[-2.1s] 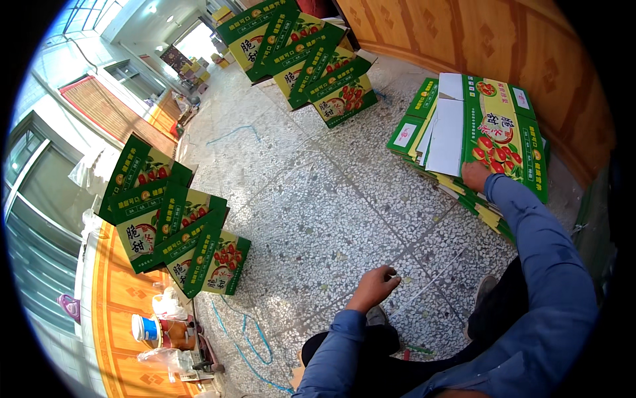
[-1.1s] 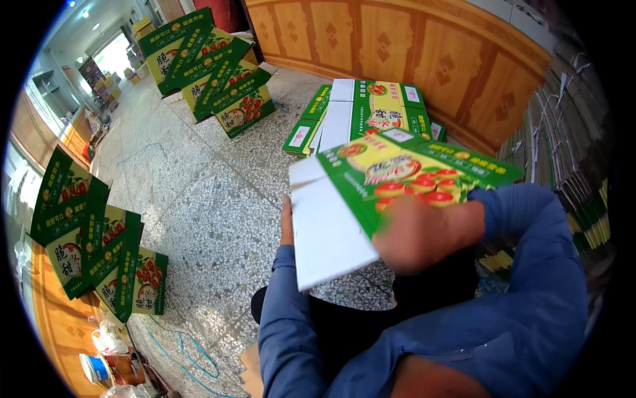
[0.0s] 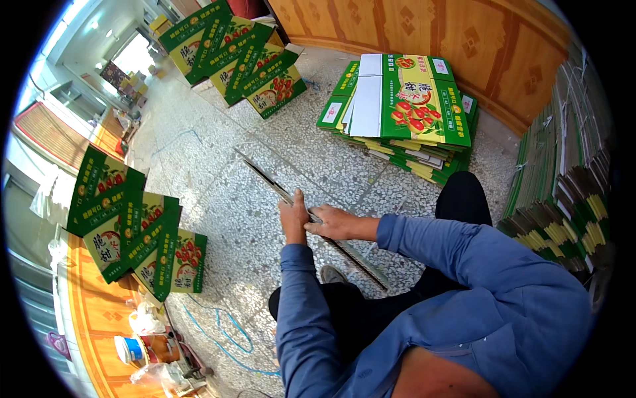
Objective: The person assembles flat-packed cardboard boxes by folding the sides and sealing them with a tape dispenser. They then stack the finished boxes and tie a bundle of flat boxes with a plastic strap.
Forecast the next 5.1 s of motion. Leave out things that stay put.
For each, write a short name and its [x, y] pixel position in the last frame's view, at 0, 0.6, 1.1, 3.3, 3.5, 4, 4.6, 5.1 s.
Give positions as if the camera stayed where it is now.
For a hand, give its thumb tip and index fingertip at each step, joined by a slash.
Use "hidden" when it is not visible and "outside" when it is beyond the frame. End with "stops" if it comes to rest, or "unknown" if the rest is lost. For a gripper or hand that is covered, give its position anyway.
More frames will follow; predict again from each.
green printed cardboard box: [313, 219] [324, 211] [327, 204] [316, 203] [316, 206] [326, 202] [332, 207] [336, 207]
left hand: [297, 190]/[288, 200] [293, 198]/[291, 202] [279, 249]/[278, 244] [299, 176]/[297, 174] [241, 197]/[239, 194] [312, 192]/[296, 182] [305, 178]/[279, 168] [298, 172]/[282, 163]
right hand: [309, 232]/[312, 211] [326, 203]/[333, 200] [353, 161]/[356, 161] [313, 176]/[318, 164] [319, 182]/[319, 169] [323, 185]/[321, 171] [321, 187]/[318, 171] [320, 197]/[317, 183]

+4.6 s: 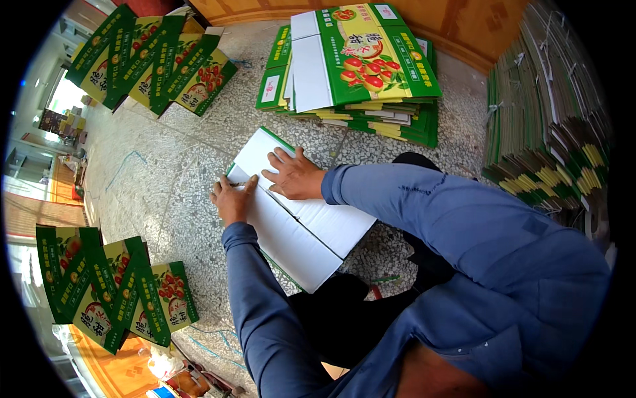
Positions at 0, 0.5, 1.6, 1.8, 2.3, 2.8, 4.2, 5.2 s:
blue and orange tape dispenser: hidden [481, 189] [469, 205] [465, 181] [240, 183] [225, 222] [223, 229] [221, 237]
left hand: [254, 182]/[222, 177] [244, 176]/[224, 172] [236, 178]/[221, 171] [244, 178]/[228, 171] [248, 179]/[225, 171] [239, 180]/[225, 172] [242, 221]/[249, 218] [232, 224]/[242, 226]
right hand: [275, 190]/[266, 171] [278, 202]/[269, 185] [472, 203]/[478, 198] [469, 178]/[475, 172] [281, 176]/[257, 158] [271, 203]/[237, 201] [269, 210]/[237, 199] [267, 218]/[236, 209]

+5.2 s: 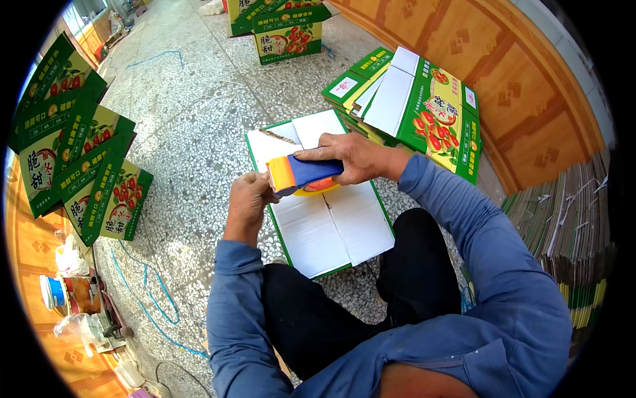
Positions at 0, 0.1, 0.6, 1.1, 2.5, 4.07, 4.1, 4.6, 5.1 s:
blue and orange tape dispenser: [305, 173] [300, 178] [306, 185] [306, 184] [436, 193] [361, 179] [361, 179] [350, 182] [326, 189]
left hand: [267, 173]/[272, 181] [251, 183]/[255, 189] [244, 216]/[248, 221] [257, 185]/[255, 190] [295, 132]/[274, 120] [291, 167]/[304, 183] [297, 164]/[314, 183] [304, 175]/[306, 183] [225, 202]/[227, 210]
right hand: [321, 189]/[297, 161] [322, 190]/[295, 166] [333, 179]/[299, 176] [331, 181]/[299, 178] [443, 199]/[444, 177] [371, 195]/[373, 161] [371, 196]/[372, 160] [369, 201]/[357, 163] [348, 197]/[326, 181]

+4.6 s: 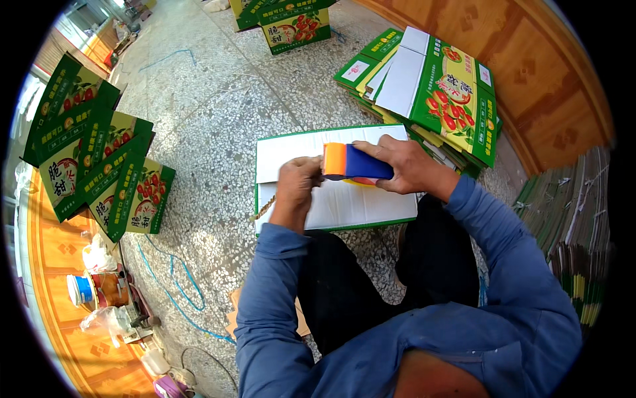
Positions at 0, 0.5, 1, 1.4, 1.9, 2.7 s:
blue and orange tape dispenser: [357, 164] [333, 171] [334, 171] [447, 161] [424, 177] [355, 222]
left hand: [312, 159]/[315, 167] [243, 190]/[246, 197] [248, 169]/[250, 178] [252, 167]/[255, 180] [251, 168]/[252, 183] [301, 210]/[324, 211]
right hand: [375, 181]/[361, 145] [354, 179]/[333, 164] [355, 178]/[329, 166] [462, 167]/[444, 157] [406, 191]/[405, 184] [387, 227]/[354, 203]

